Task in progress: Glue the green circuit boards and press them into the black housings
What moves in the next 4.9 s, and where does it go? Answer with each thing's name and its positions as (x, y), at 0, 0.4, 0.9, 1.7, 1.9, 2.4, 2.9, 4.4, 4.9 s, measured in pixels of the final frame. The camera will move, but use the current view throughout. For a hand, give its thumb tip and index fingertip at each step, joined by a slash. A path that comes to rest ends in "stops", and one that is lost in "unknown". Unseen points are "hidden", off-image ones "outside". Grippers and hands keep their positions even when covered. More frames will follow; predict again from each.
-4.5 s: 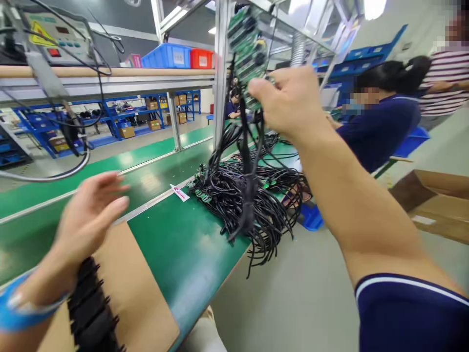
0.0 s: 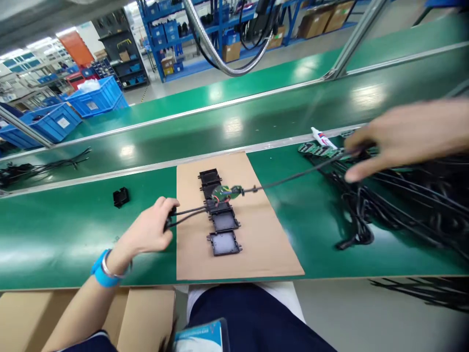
green circuit board with black cables: (232, 192) (235, 198) (215, 176) (210, 174) (210, 169) stops
green circuit board with black cables: (221, 194) (234, 222) (237, 226) (237, 226) (237, 226) (212, 186) (211, 187) (219, 177) (219, 177)
left hand: (162, 229)/(178, 208) (194, 228)/(189, 213) (165, 189)/(166, 188) (178, 188)/(176, 187) (192, 213)/(189, 206) (191, 215)/(190, 208) (179, 196)/(180, 194) (296, 197)/(292, 175) outside/(455, 35)

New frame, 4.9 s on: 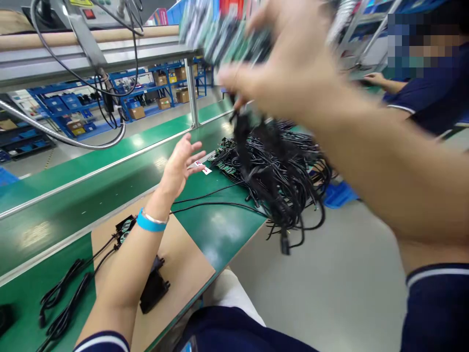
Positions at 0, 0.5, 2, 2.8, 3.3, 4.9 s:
green circuit board with black cables: (198, 24) (125, 148) (162, 157) (165, 164) (184, 152) (163, 257)
green circuit board with black cables: (224, 39) (136, 168) (158, 164) (141, 176) (165, 163) (167, 273)
green circuit board with black cables: (249, 47) (146, 186) (157, 174) (101, 197) (140, 176) (168, 296)
left hand: (187, 143)/(194, 137) (135, 153)/(154, 148) (169, 171)/(180, 157) (114, 152)/(150, 135) (164, 166)/(168, 155) (111, 341)/(120, 322)
right hand: (220, 87)/(229, 57) (195, 208)/(191, 187) (204, 181)/(213, 193) (179, 181)/(183, 187) (189, 185)/(195, 180) unknown

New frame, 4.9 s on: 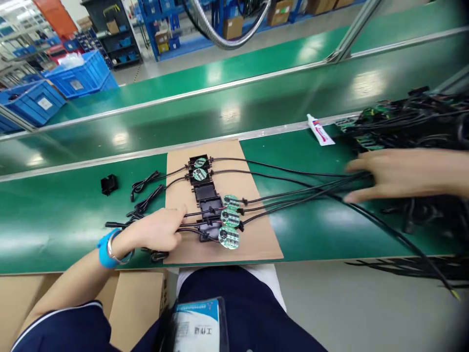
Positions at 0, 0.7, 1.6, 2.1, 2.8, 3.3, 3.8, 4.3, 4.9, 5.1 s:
white glue tube: (320, 131) (320, 131) (320, 131) (320, 131) (320, 131) (320, 131) (320, 131) (304, 128) (221, 173) (223, 177)
green circuit board with black cables: (232, 202) (213, 179) (205, 188) stops
green circuit board with black cables: (230, 218) (226, 221) (229, 227) (230, 218) (213, 207) stops
green circuit board with black cables: (229, 238) (221, 240) (221, 240) (221, 240) (223, 242) (209, 232) (216, 229) stops
left hand: (173, 235)/(180, 227) (173, 199)/(170, 208) (215, 249)/(208, 214) (203, 231)/(201, 210) (191, 238)/(193, 233) (175, 241)/(175, 242) (179, 234)/(180, 221) (201, 209)/(207, 200) (221, 186)/(218, 199) (221, 189)/(223, 202)

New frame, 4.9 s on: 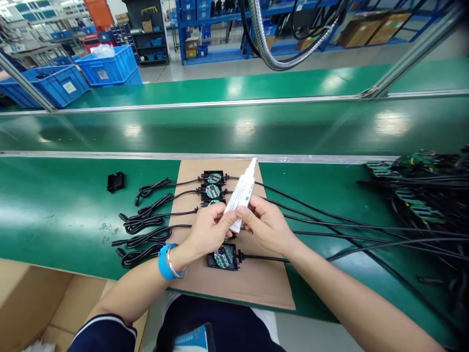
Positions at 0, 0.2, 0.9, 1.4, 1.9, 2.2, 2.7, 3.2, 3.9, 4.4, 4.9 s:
white glue tube: (241, 196) (242, 200) (227, 164) (205, 152) (205, 153) (209, 153) (215, 151) (213, 150) (217, 166) (224, 171) (228, 170)
left hand: (241, 212)/(232, 223) (241, 216)/(237, 227) (215, 207)/(225, 194) (231, 224)/(222, 204) (231, 224)/(222, 204) (230, 224)/(222, 204) (228, 224)/(221, 203) (228, 223)/(221, 203) (225, 223)/(221, 204) stops
right hand: (237, 208)/(234, 211) (233, 213)/(234, 218) (213, 169)/(209, 166) (201, 135)/(210, 150) (201, 136)/(211, 151) (204, 137)/(214, 152) (212, 135)/(219, 149) (212, 131)/(217, 148) (219, 151)/(224, 166) (224, 158)/(232, 171) (227, 155)/(235, 169)

